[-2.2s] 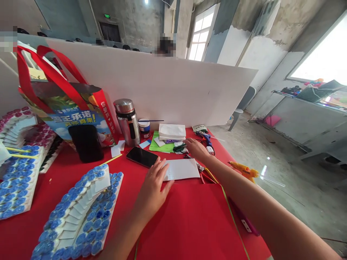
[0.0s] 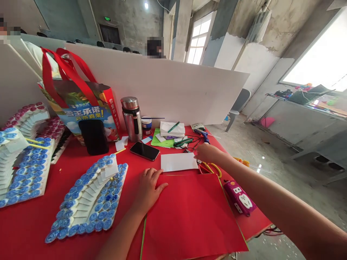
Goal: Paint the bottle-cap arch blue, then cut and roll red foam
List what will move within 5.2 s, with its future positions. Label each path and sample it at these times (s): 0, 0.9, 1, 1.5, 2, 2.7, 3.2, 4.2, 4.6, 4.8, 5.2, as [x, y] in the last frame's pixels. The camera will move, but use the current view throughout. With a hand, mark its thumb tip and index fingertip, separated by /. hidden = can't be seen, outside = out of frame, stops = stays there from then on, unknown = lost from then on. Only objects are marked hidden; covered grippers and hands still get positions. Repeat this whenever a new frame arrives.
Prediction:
red foam sheet: [190, 213] [182, 229] [183, 228] [176, 226] [176, 229] [175, 227] [173, 223] stops
light green foam sheets: [144, 238] [144, 238] [144, 238] [144, 238] [144, 186] [135, 191] [126, 233] [138, 177] [128, 228] [139, 178] [143, 180]
left hand: [166, 180]/[165, 171] [151, 191]/[154, 191] [151, 191]/[153, 192] [145, 184]/[147, 178] [146, 192]/[154, 179] [140, 185]/[152, 180] [143, 182]/[152, 170] [147, 188]/[148, 171] [149, 190]/[148, 170] [151, 191]/[154, 174] [153, 201]/[158, 180]
right hand: [196, 156]/[200, 158] [201, 166]/[199, 165] [193, 170]/[194, 168] [182, 179]/[183, 176] [186, 175]/[187, 174] [189, 174]/[187, 176] [190, 174]/[188, 175] [190, 173]/[191, 178] stops

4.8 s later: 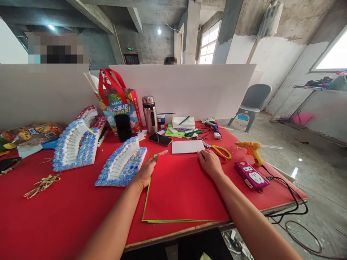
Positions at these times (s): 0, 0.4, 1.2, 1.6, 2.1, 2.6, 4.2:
light green foam sheets: [155, 157] [158, 160] [155, 159] [164, 161] [166, 161] [180, 164] [196, 131]
left hand: [163, 157]/[166, 150] [166, 166]/[169, 155] [165, 162]/[168, 162] [168, 166]/[170, 162] [171, 166]/[160, 144] [175, 180]/[180, 170] unknown
right hand: [199, 153]/[200, 159] [199, 152]/[201, 159] [201, 150]/[204, 160] [202, 150]/[204, 160] [204, 149]/[205, 159] [202, 150]/[206, 161] [210, 140]/[208, 141]

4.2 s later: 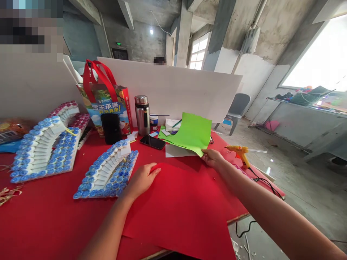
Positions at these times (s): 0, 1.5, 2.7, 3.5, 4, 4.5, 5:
red foam sheet: hidden [169, 165] [181, 179] [177, 176] [180, 174] [176, 173] [173, 152]
light green foam sheets: [190, 134] [188, 144] stops
right hand: [203, 144]/[201, 145] [187, 152]/[188, 154] [192, 158]/[193, 159] [194, 160]/[191, 159] [192, 159]/[190, 158] [193, 152]/[187, 150] [191, 150]/[194, 142]

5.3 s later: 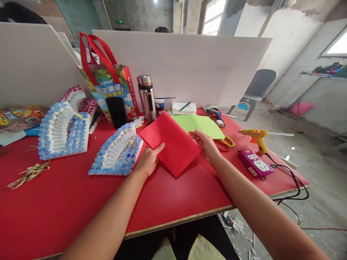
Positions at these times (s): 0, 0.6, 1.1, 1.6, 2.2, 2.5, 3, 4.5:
red foam sheet: [171, 142] [181, 161] [181, 162] [182, 161] [182, 161] [180, 164] [178, 160] [178, 160]
left hand: [166, 143]/[165, 139] [175, 152]/[174, 152] [176, 151]/[176, 154] [174, 150]/[172, 151] [175, 148]/[176, 151] [173, 151]/[171, 153] [172, 150]/[165, 155] [168, 149]/[162, 154]
right hand: [196, 130]/[190, 134] [193, 134]/[188, 140] [191, 135]/[186, 139] [191, 135]/[187, 139] [191, 135]/[187, 139] [186, 145]/[184, 140] [186, 145]/[186, 137] [199, 157]/[200, 141]

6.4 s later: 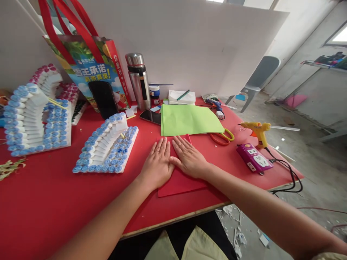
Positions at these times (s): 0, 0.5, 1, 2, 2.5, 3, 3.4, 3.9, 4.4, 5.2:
light green foam sheets: [190, 120] [190, 120] [190, 120] [190, 120] [190, 120] [182, 117] [180, 109] [182, 102] [180, 102] [196, 102]
right hand: [169, 159]/[172, 141] [175, 160]/[180, 140] [189, 193]/[189, 163] [194, 190]/[189, 163] [188, 161]/[181, 151] [193, 127]/[185, 116] [197, 114]/[193, 109] [195, 104]/[200, 102] [196, 108]/[195, 103] [182, 114]/[181, 115]

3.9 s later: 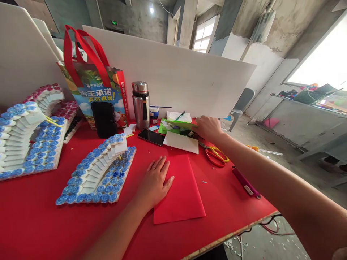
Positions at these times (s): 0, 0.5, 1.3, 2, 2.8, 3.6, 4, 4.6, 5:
red foam sheet: [179, 190] [179, 190] [179, 190] [179, 190] [175, 186] [161, 189] [160, 187] [166, 178] [173, 178]
light green foam sheets: [182, 125] [181, 125] [194, 124] [193, 141] stops
green utility knife: [186, 133] [186, 133] [177, 131] [175, 143] [193, 170] [220, 176] [225, 173] [222, 178] [217, 182]
left hand: [171, 177]/[170, 162] [171, 177]/[170, 162] [172, 177]/[170, 163] [171, 177]/[170, 163] [197, 221]/[187, 187] [186, 220]/[177, 189] [180, 219]/[182, 208] [197, 192]/[188, 175] [201, 209]/[202, 185]
right hand: [194, 127]/[198, 125] [195, 132]/[194, 127] [181, 135]/[179, 135] [189, 151]/[182, 145] [196, 180]/[198, 180] [220, 182]/[212, 173] [227, 171]/[220, 173] [222, 178]/[218, 177] [223, 195]/[211, 168]

